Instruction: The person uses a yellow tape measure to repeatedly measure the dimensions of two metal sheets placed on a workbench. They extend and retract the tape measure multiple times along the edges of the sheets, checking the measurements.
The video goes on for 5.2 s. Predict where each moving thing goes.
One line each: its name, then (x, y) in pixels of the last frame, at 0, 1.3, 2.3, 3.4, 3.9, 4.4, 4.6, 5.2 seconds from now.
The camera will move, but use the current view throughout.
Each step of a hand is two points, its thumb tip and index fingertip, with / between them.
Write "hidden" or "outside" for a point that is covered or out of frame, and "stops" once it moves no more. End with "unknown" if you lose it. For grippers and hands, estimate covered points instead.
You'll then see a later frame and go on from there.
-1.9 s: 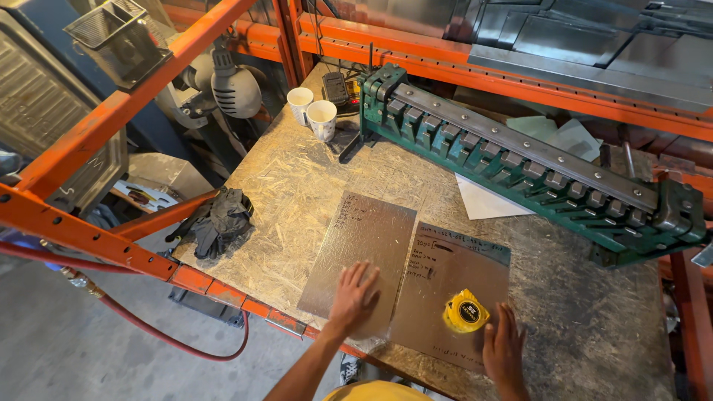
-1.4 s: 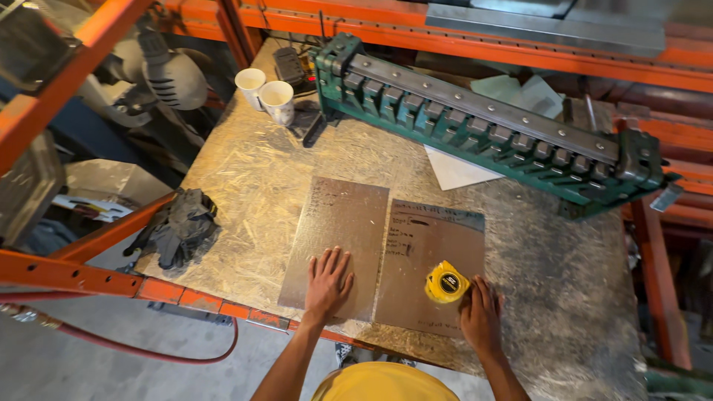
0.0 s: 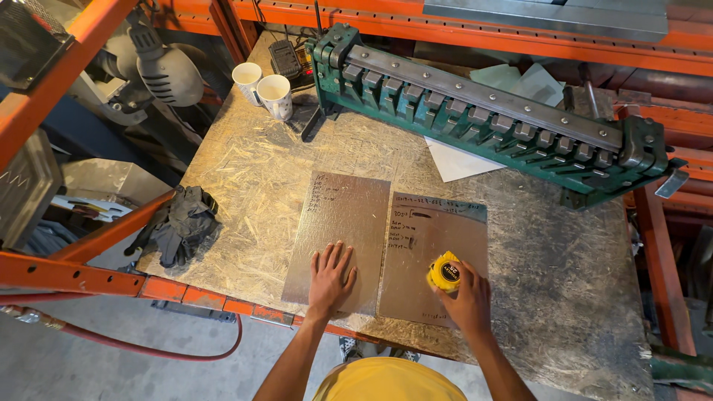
yellow tape measure: (446, 273) (434, 303) (553, 313) (535, 308) (461, 296) (433, 286) (432, 270) (512, 241)
left hand: (355, 269)/(351, 247) (418, 320)/(422, 292) (381, 288)/(384, 285) (382, 292)/(384, 280) (412, 297)/(415, 289) (410, 292)/(412, 280) (407, 276)/(409, 264) (387, 222)/(393, 216)
right hand: (437, 290)/(454, 264) (423, 321)/(430, 295) (543, 326)/(553, 304) (531, 325)/(536, 300) (457, 311)/(462, 286) (426, 302)/(433, 278) (428, 290)/(435, 265) (503, 256)/(518, 232)

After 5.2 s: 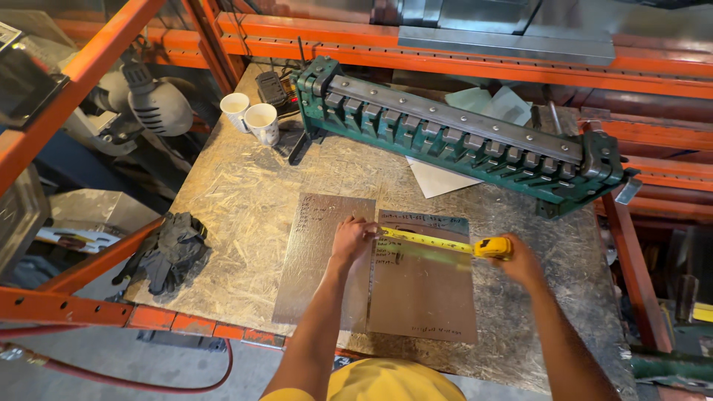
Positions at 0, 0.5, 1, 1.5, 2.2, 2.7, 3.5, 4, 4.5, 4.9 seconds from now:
yellow tape measure: (494, 248) (517, 254) (517, 249) (514, 248) (449, 254) (398, 288) (414, 296) (413, 293) stops
left hand: (374, 236)/(379, 230) (372, 239)/(376, 233) (373, 239)/(377, 233) (376, 240)/(380, 234) (428, 262)/(428, 253) (371, 298)/(375, 285) (274, 289)/(279, 278) (271, 291)/(276, 279) (270, 292)/(276, 279) (278, 288)/(278, 278)
right hand: (485, 263)/(498, 239) (510, 268)/(522, 246) (511, 261)/(522, 239) (509, 260)/(520, 238) (445, 268)/(451, 245) (403, 302)/(402, 275) (412, 312)/(414, 288) (411, 309)/(415, 284) stops

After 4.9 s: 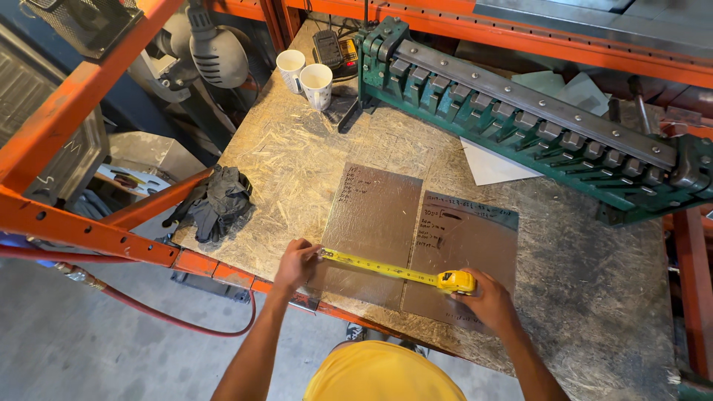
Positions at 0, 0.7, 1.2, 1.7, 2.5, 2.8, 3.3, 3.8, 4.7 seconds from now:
yellow tape measure: (456, 282) (408, 273) (419, 238) (460, 220) (460, 216) (460, 216) (459, 219) (459, 218) (406, 231)
left hand: (322, 257)/(323, 247) (384, 277)/(389, 270) (350, 232)/(356, 222) (331, 196)/(332, 192) (328, 198)/(332, 194) (326, 200)/(333, 194) (332, 200)/(336, 194) (334, 199)/(336, 193) (385, 235)/(391, 228)
right hand: (454, 298)/(462, 270) (408, 290)/(412, 262) (416, 254)/(424, 230) (459, 234)/(466, 209) (459, 229)/(467, 207) (459, 229)/(467, 208) (459, 230)/(468, 209) (458, 229)/(468, 209) (406, 244)/(409, 220)

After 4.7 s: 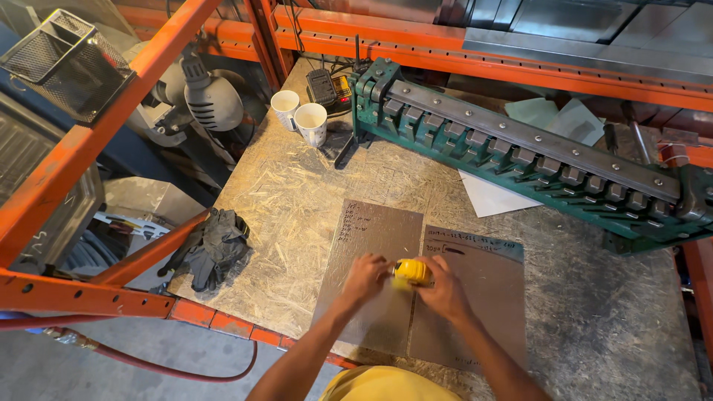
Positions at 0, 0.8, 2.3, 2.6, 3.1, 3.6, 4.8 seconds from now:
yellow tape measure: (411, 271) (461, 344) (571, 376) (556, 369) (479, 345) (475, 289) (574, 272)
left hand: (390, 274)/(396, 266) (412, 346)/(416, 333) (410, 351)/(414, 334) (416, 350)/(419, 334) (454, 353)/(457, 336) (445, 293)/(443, 281) (420, 251)/(419, 248)
right hand: (412, 286)/(414, 261) (459, 363)/(465, 334) (571, 392)/(575, 364) (557, 389)/(558, 358) (494, 368)/(485, 335) (478, 306)/(486, 280) (579, 287)/(583, 262)

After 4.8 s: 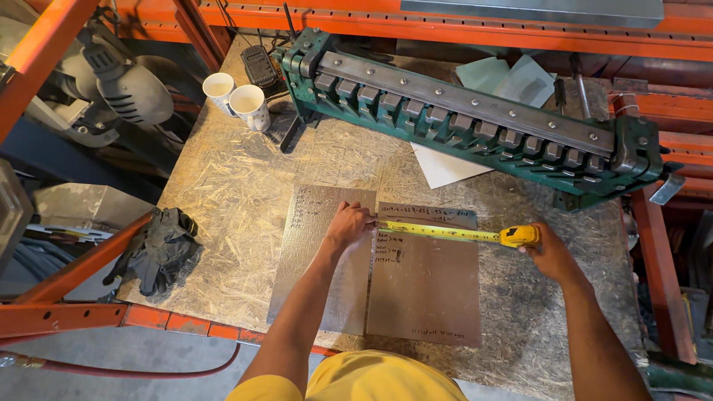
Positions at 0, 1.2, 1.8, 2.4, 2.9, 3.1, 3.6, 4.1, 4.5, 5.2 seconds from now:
yellow tape measure: (519, 236) (511, 239) (423, 272) (415, 284) stops
left hand: (372, 230)/(371, 228) (377, 229)/(378, 226) (391, 279)/(393, 270) (310, 304)/(311, 301) (322, 307)/(320, 292) stops
right hand: (523, 251)/(527, 225) (512, 253)/(520, 229) (419, 286)/(430, 265) (413, 287)/(428, 278) (435, 317)/(444, 296) (434, 320)/(445, 301) (433, 318)/(444, 302) (436, 318)/(444, 302) (433, 317)/(443, 299) (410, 303)/(418, 268)

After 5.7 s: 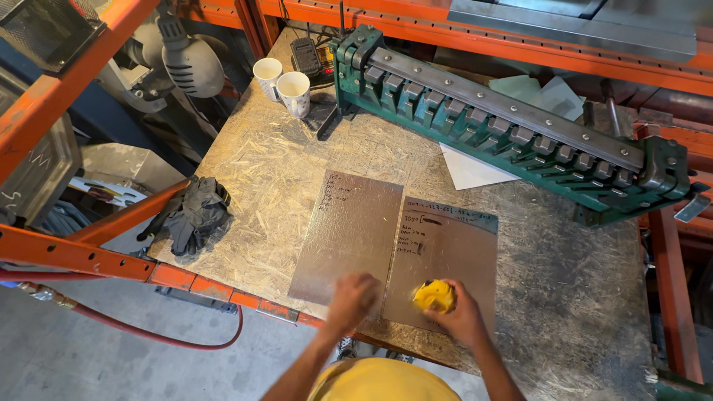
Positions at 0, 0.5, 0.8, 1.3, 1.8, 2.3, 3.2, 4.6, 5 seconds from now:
yellow tape measure: (433, 296) (422, 314) (423, 309) (419, 310) (459, 309) (459, 311) (491, 320) (557, 344) (548, 340)
left hand: (372, 294)/(379, 286) (406, 325)/(409, 305) (383, 306)/(387, 295) (325, 290)/(333, 289) (298, 279)/(302, 269) (299, 284)/(300, 270) (299, 284)/(301, 270) (297, 282)/(301, 271) (304, 274)/(305, 267)
right hand: (425, 314)/(441, 284) (418, 332)/(424, 300) (418, 331)/(422, 294) (416, 329)/(411, 297) (454, 324)/(455, 296) (456, 329)/(455, 299) (487, 341)/(491, 309) (552, 358)/(554, 332) (545, 356)/(548, 329)

